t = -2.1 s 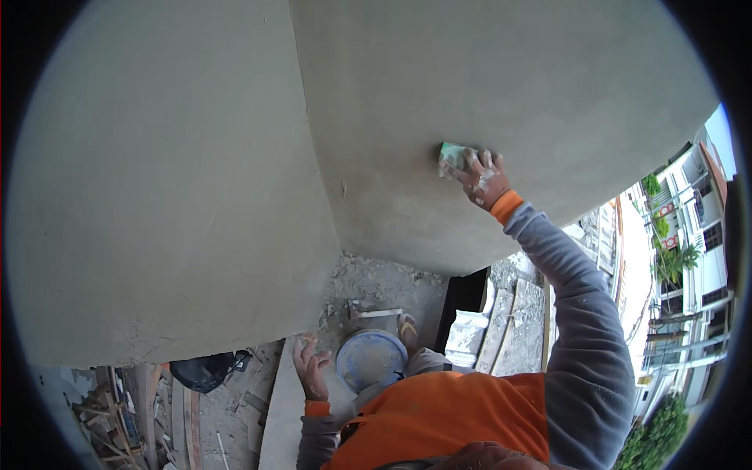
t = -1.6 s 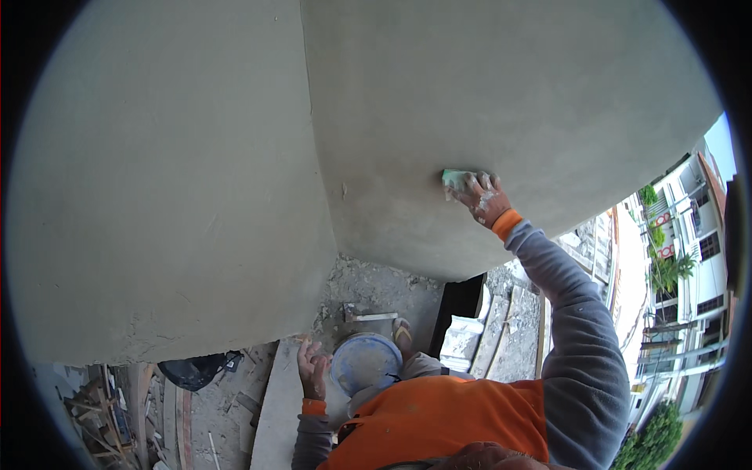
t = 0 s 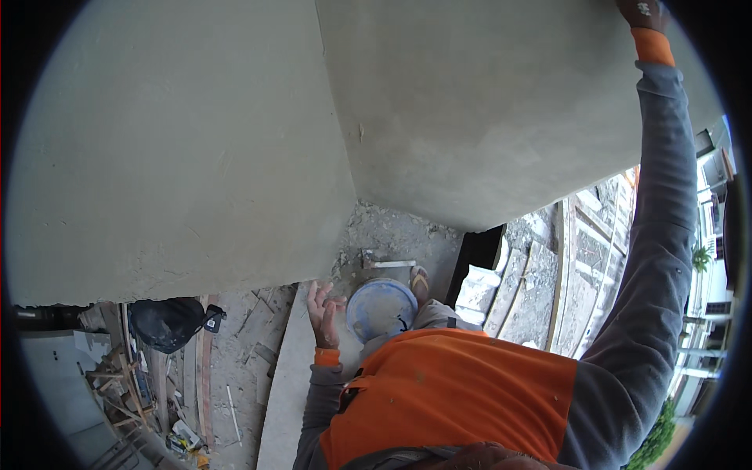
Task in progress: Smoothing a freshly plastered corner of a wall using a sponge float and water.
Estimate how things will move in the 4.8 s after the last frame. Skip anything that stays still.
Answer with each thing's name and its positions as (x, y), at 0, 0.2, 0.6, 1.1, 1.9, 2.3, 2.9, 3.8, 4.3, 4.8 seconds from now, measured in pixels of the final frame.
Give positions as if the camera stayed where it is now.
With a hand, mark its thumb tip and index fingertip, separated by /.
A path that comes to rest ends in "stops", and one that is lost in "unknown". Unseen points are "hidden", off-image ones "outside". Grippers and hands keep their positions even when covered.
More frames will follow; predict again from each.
green and white sponge float: hidden hidden (475, 189) (457, 118) (486, 94) hidden hidden hidden (633, 43) hidden
left hand: (331, 302)/(315, 283) (333, 301)/(314, 279) (328, 322)/(307, 307) (331, 305)/(306, 280) (330, 313)/(305, 291) (333, 289)/(311, 264) (349, 276)/(327, 249) (335, 276)/(310, 252) (349, 273)/(327, 247) (365, 270)/(342, 242)

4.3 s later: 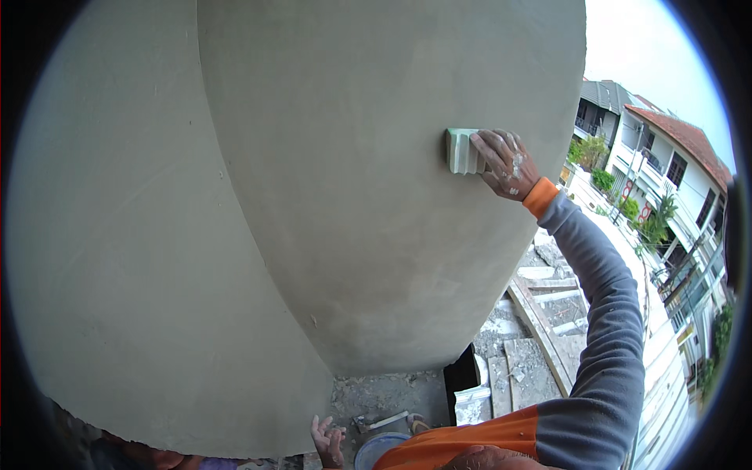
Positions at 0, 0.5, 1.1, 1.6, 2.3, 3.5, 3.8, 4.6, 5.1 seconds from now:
green and white sponge float: (469, 150) (482, 32) (465, 77) (450, 117) (461, 168) (455, 206) (582, 140) (582, 71) (585, 77)
left hand: (339, 432)/(315, 416) (350, 425)/(326, 410) (350, 417)/(324, 401) (355, 426)/(329, 411) (350, 429)/(327, 412) (351, 426)/(325, 408) (344, 433)/(318, 417) (339, 431)/(313, 415) (349, 424)/(323, 406)
right hand: (492, 158)/(475, 123) (510, 58)/(500, 20) outside (471, 141)/(451, 112) (481, 174)/(461, 154) (475, 202)/(469, 174) (563, 145)/(589, 130) (573, 78)/(589, 58) (573, 85)/(597, 59)

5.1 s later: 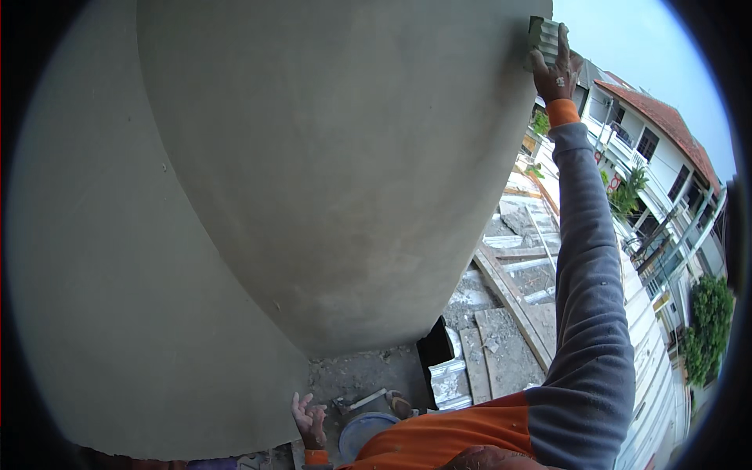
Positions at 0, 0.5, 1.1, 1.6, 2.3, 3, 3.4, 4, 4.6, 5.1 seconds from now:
green and white sponge float: (546, 42) (533, 68) (470, 85) (527, 75) (514, 76) (525, 132) (520, 139) (550, 105) (565, 71) (548, 34)
left hand: (321, 411)/(294, 394) (326, 415)/(299, 398) (330, 408)/(305, 392) (322, 416)/(295, 401) (318, 423)/(292, 410) (322, 412)/(296, 396) (325, 409)/(301, 393) (328, 405)/(304, 387) (327, 412)/(301, 396) (311, 414)/(283, 400)
right hand: (532, 50)/(560, 25) (516, 81)/(545, 52) (471, 115)/(468, 80) (515, 91)/(526, 61) (504, 89)/(521, 65) (512, 148)/(528, 119) (509, 150)/(529, 123) (533, 110)/(564, 96) (553, 74)/(575, 61) (536, 35)/(547, 21)

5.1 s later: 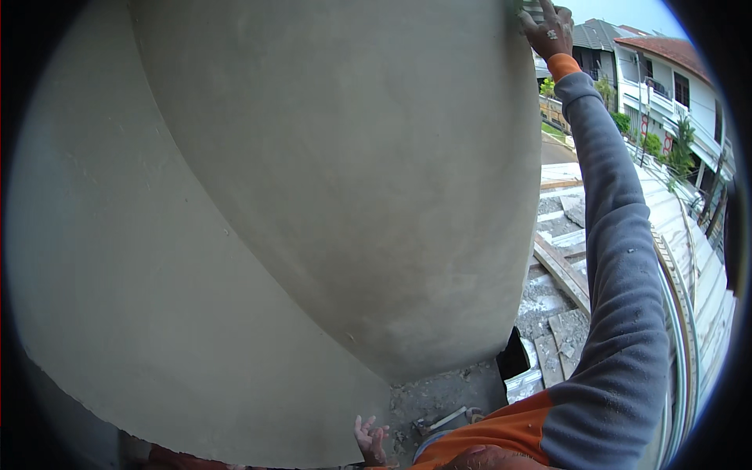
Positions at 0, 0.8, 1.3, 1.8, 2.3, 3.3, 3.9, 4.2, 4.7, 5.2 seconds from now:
green and white sponge float: (531, 12) (467, 175) (416, 154) (404, 180) (494, 362) (486, 375) (516, 376) (513, 374) (497, 373) (479, 408)
left hand: (380, 430)/(357, 419) (401, 414)/(380, 399) (397, 432)/(375, 418) (399, 401)/(365, 388) (331, 251)/(281, 252) (350, 393)/(298, 381) (357, 464)/(329, 467) (369, 463)/outside outside outside
right hand: (521, 18)/outside (463, 199)/(461, 169) (413, 178)/(408, 147) (413, 204)/(396, 178) (503, 373)/(498, 347) (492, 389)/(490, 362) (515, 389)/(520, 361) (511, 388)/(518, 360) (497, 385)/(496, 359) (477, 418)/(483, 393)

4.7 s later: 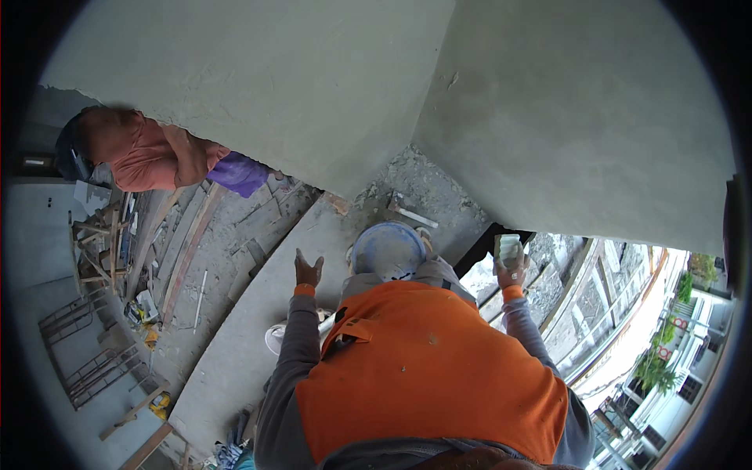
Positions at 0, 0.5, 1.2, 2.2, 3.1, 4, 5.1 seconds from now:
green and white sponge float: (508, 250) (469, 257) (464, 282) (479, 291) (582, 117) (560, 139) (662, 174)
left hand: (325, 258)/(297, 247) (294, 282)/(278, 272) (289, 282)/(274, 273) (280, 268)/(268, 256) (304, 308)/(288, 309) (353, 269)/(334, 256) (385, 248)/(369, 228)
right hand: (497, 258)/(520, 241) (458, 263)/(485, 251) (457, 287)/(480, 274) (468, 295)/(493, 289) (570, 132)/(607, 117) (554, 157)/(553, 131) (638, 165)/(677, 187)

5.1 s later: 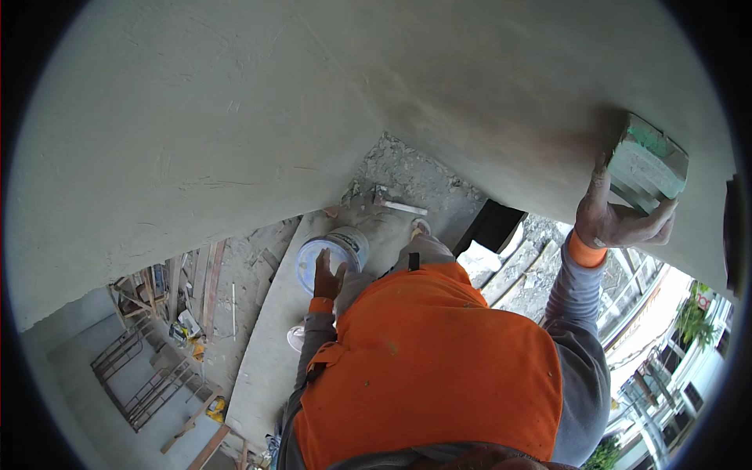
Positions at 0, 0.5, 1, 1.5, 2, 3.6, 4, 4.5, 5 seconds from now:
green and white sponge float: (646, 166) (638, 158) (623, 155) (539, 130) (475, 75) (387, 54) (377, 102) (432, 102) (423, 127)
left hand: (343, 264)/(324, 247) (330, 257)/(309, 243) (354, 240)/(333, 219) (370, 232)/(355, 208) (368, 211)/(356, 184) (339, 237)/(330, 225) (362, 211)/(359, 196) (360, 222)/(358, 208) (346, 224)/(345, 210)
right hand: (603, 152)/(674, 192) (599, 147)/(668, 185) (597, 153)/(651, 173) (534, 142)/(556, 130) (497, 99)/(489, 65) (403, 78)/(383, 60) (385, 113)/(370, 99) (445, 117)/(430, 103) (428, 137)/(419, 123)

